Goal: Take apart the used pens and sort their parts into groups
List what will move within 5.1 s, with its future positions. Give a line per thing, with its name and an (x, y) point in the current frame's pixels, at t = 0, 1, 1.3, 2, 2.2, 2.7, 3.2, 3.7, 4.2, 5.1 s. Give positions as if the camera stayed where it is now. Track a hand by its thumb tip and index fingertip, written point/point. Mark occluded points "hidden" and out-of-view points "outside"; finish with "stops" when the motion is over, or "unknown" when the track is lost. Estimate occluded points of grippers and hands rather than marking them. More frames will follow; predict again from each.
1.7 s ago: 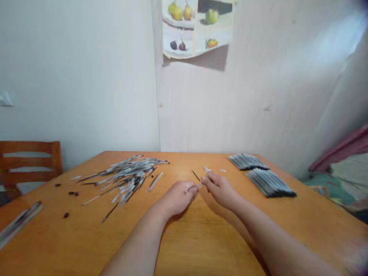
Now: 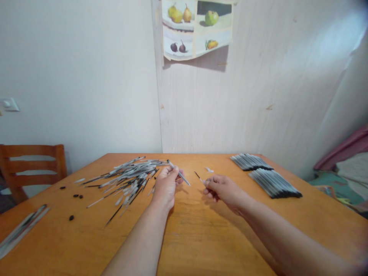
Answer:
clear pen with black tip: (180, 174) (187, 177) (188, 176) (190, 176) (189, 176) (205, 181) (209, 187) (240, 163) (251, 157) hidden
small translucent pen cap: (205, 183) (197, 191) (199, 190) (200, 190) (199, 191) hidden hidden hidden hidden hidden
left hand: (179, 166)/(178, 168) (187, 169)/(185, 171) (189, 169)/(187, 172) (191, 170)/(189, 172) (190, 170)/(187, 168) (202, 186)/(206, 183) (202, 189)/(208, 182) (197, 184)/(199, 176) (192, 182)/(194, 176) (191, 181)/(192, 176)
right hand: (204, 183)/(206, 188) (195, 190)/(199, 194) (196, 190)/(201, 195) (198, 190)/(201, 195) (198, 190)/(198, 193) (216, 176)/(213, 185) (218, 189)/(221, 196) (251, 168)/(251, 173) (256, 161)/(256, 163) (255, 160)/(256, 163)

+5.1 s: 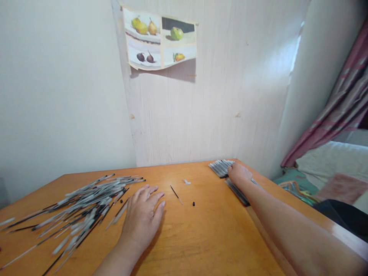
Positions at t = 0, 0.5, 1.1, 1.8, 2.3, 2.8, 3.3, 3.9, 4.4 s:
clear pen barrel: (120, 214) (120, 214) (120, 214) (130, 211) (143, 198) (151, 199) (152, 197) (142, 196) (143, 196)
black ink refill: (177, 195) (177, 195) (177, 195) (176, 195) (173, 200) (169, 209) (169, 198) (168, 185) (166, 192)
left hand: (162, 203)/(164, 195) (127, 190)/(133, 184) (122, 211)/(123, 212) (128, 214)/(129, 215) (149, 203)/(151, 204) (158, 205)/(160, 206) (159, 205)/(160, 205) (150, 201)/(151, 201) (155, 200)/(154, 202)
right hand: (231, 168)/(232, 170) (207, 172)/(206, 176) (186, 186)/(187, 191) (185, 202)/(186, 204) (184, 207)/(185, 208) (184, 217)/(184, 216) (179, 215)/(179, 219) (177, 194)/(176, 189) (175, 203)/(174, 195)

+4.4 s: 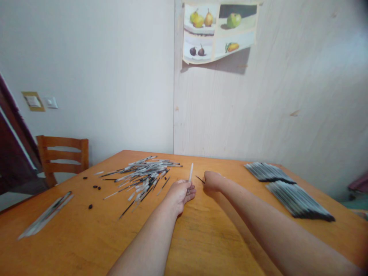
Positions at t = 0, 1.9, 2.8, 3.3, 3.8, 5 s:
clear pen barrel: (190, 176) (190, 169) (205, 187) (207, 186) (207, 187) (208, 189)
black ink refill: (201, 179) (236, 174) (223, 180) (215, 184) hidden hidden
small black pen tip: (230, 197) (230, 197) (230, 197) (230, 197) (230, 197) (221, 187)
left hand: (193, 183)/(192, 184) (197, 171)/(198, 167) (212, 189)/(218, 186) (213, 190)/(214, 190) (212, 190)/(214, 191) (212, 193)/(213, 195)
right hand: (208, 191)/(207, 184) (249, 168)/(247, 165) (238, 172)/(239, 167) (221, 184)/(215, 180) (239, 188)/(235, 189) (224, 191)/(222, 188)

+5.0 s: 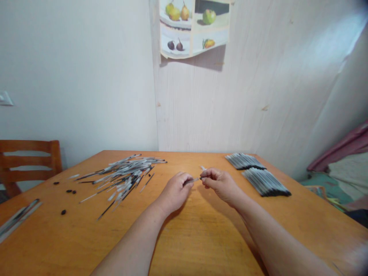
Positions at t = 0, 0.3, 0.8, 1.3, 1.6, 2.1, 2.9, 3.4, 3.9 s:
left hand: (192, 185)/(194, 186) (193, 185)/(194, 187) (193, 186)/(195, 187) (194, 187)/(195, 189) (194, 186)/(195, 188) (194, 187)/(196, 189) (194, 189)/(196, 192) (194, 188)/(194, 190) (194, 191)/(192, 196)
right hand: (203, 181)/(202, 179) (203, 182)/(200, 179) (202, 182)/(200, 179) (199, 179)/(203, 187) (201, 178)/(202, 184) (200, 177)/(205, 189) (200, 179)/(205, 191) (199, 179)/(205, 190) (203, 175)/(208, 186)

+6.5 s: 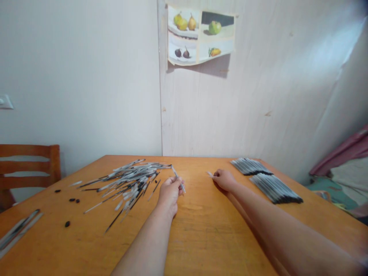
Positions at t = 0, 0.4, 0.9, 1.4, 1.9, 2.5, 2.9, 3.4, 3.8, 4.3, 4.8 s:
clear pen barrel: (179, 179) (178, 177) (186, 180) (188, 179) (187, 179) (189, 179) (191, 178) (206, 186) (206, 190) (255, 188) (259, 189)
small translucent pen cap: (213, 176) (201, 185) (199, 192) (199, 189) (200, 187) (202, 188) (203, 188) hidden hidden hidden hidden
left hand: (183, 177)/(181, 180) (182, 175)/(180, 177) (188, 175)/(185, 179) (193, 177)/(189, 180) (193, 177)/(189, 180) (194, 178)/(191, 181) (197, 177)/(194, 179) (201, 191)/(206, 188) (200, 191)/(203, 183) (196, 187)/(196, 180) (194, 187)/(194, 182)
right hand: (214, 179)/(215, 180) (203, 187)/(205, 192) (200, 190)/(200, 198) (200, 191)/(201, 194) (201, 189)/(203, 192) (202, 188)/(204, 192) (202, 189)/(203, 192) (218, 176)/(214, 188) (218, 193)/(222, 200) (265, 193)/(268, 200) (268, 196)/(271, 202)

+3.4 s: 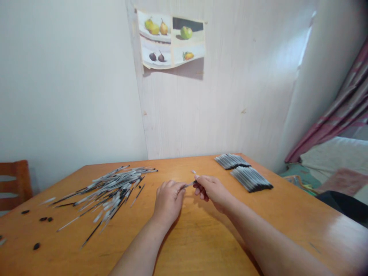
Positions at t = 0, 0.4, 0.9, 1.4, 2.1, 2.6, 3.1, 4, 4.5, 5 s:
clear pen barrel: (186, 186) (187, 190) (234, 181) (238, 182) hidden hidden hidden hidden hidden hidden
left hand: (183, 191)/(188, 188) (182, 191)/(185, 183) (178, 188)/(178, 181) (176, 188)/(176, 183) (176, 189)/(177, 185) (173, 192)/(174, 189) (163, 188)/(163, 186) (118, 186)/(123, 185) (121, 187)/(126, 187) (122, 191)/(127, 192)
right hand: (196, 175)/(194, 186) (199, 191)/(202, 198) (241, 185)/(245, 191) (245, 187)/(248, 192) (238, 185)/(242, 190) (197, 188)/(200, 193) (190, 189)/(193, 194) stops

